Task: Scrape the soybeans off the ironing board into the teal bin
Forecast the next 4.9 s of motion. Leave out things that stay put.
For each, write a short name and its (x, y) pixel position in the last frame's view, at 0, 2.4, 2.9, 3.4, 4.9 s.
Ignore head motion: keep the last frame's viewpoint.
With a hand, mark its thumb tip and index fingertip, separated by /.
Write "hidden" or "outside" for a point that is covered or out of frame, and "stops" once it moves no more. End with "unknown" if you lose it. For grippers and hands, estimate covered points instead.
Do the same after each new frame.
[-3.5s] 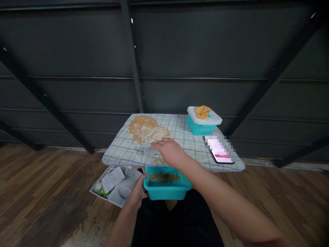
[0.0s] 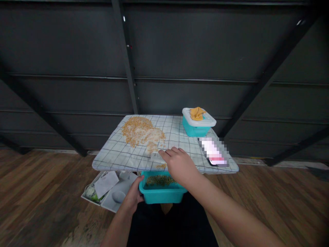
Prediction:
clear plastic scraper: (160, 159) (153, 146) (147, 145) (149, 146) (152, 155)
soybeans: (162, 166) (149, 153) (149, 152) (151, 152) (154, 159)
right hand: (168, 159)/(159, 152) (162, 144)/(153, 138) (154, 144)/(146, 141) (156, 146)/(148, 143) (161, 155)/(151, 152)

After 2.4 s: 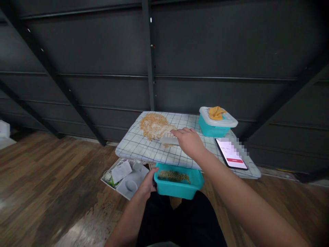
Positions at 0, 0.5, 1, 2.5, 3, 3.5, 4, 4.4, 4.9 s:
clear plastic scraper: (171, 139) (164, 138) (166, 139) (169, 147) (169, 148) (169, 152) (171, 155) (171, 157) (170, 159)
soybeans: (167, 145) (166, 145) (168, 145) (170, 151) (171, 152) (172, 156) (173, 159) (174, 160) (175, 172)
right hand: (180, 138)/(170, 132) (171, 137)/(163, 135) (173, 139)/(165, 137) (178, 148)/(168, 144) (179, 151)/(169, 147) (182, 154)/(171, 151) (184, 157)/(173, 153) (185, 159)/(173, 154) (186, 160)/(176, 156)

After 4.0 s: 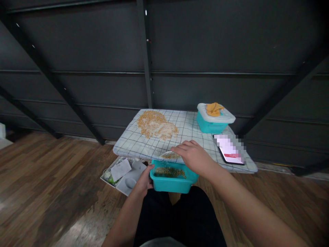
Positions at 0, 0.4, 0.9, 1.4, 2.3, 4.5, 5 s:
clear plastic scraper: (168, 152) (168, 154) (167, 156) (156, 150) (180, 146) (163, 137) (140, 139)
soybeans: (170, 156) (171, 158) (172, 169) (170, 172) (172, 173) (166, 141) (152, 145)
right hand: (181, 154)/(170, 150) (182, 155)/(170, 152) (183, 157)/(173, 153) (168, 151)/(159, 148) (191, 149)/(181, 142) (174, 136)/(166, 132) (145, 136)/(138, 138)

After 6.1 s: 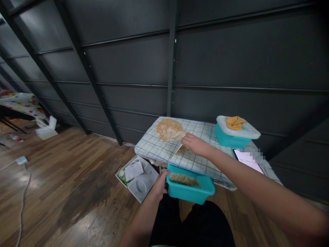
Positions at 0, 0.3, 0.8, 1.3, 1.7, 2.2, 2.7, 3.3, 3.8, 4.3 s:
clear plastic scraper: (180, 147) (183, 148) (196, 133) (200, 141) (198, 145) (191, 145) (185, 141) (177, 146) (179, 151) (182, 153)
soybeans: (182, 150) (185, 151) (189, 149) (189, 149) (188, 150) (186, 150) (183, 151) (183, 155) (183, 156) (185, 158)
right hand: (186, 144)/(180, 146) (192, 145)/(184, 145) (207, 132)/(201, 126) (205, 136)/(203, 137) (200, 138)/(198, 138) (193, 139)/(191, 139) (192, 137)/(188, 134) (186, 145)/(179, 141) (188, 149)/(180, 145) (188, 147)/(181, 143)

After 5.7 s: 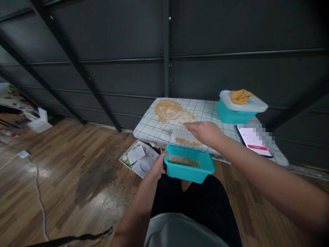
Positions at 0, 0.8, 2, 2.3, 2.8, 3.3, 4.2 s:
clear plastic scraper: (187, 137) (184, 140) (178, 119) (178, 121) (178, 126) (179, 132) (183, 143)
soybeans: (188, 142) (184, 149) (181, 126) (181, 126) (180, 131) (182, 135) (187, 149)
right hand: (190, 130)/(184, 126) (190, 136)/(185, 132) (187, 115)/(180, 112) (187, 117)/(179, 114) (187, 123)/(179, 120) (191, 130)/(181, 126) (193, 141)/(184, 136)

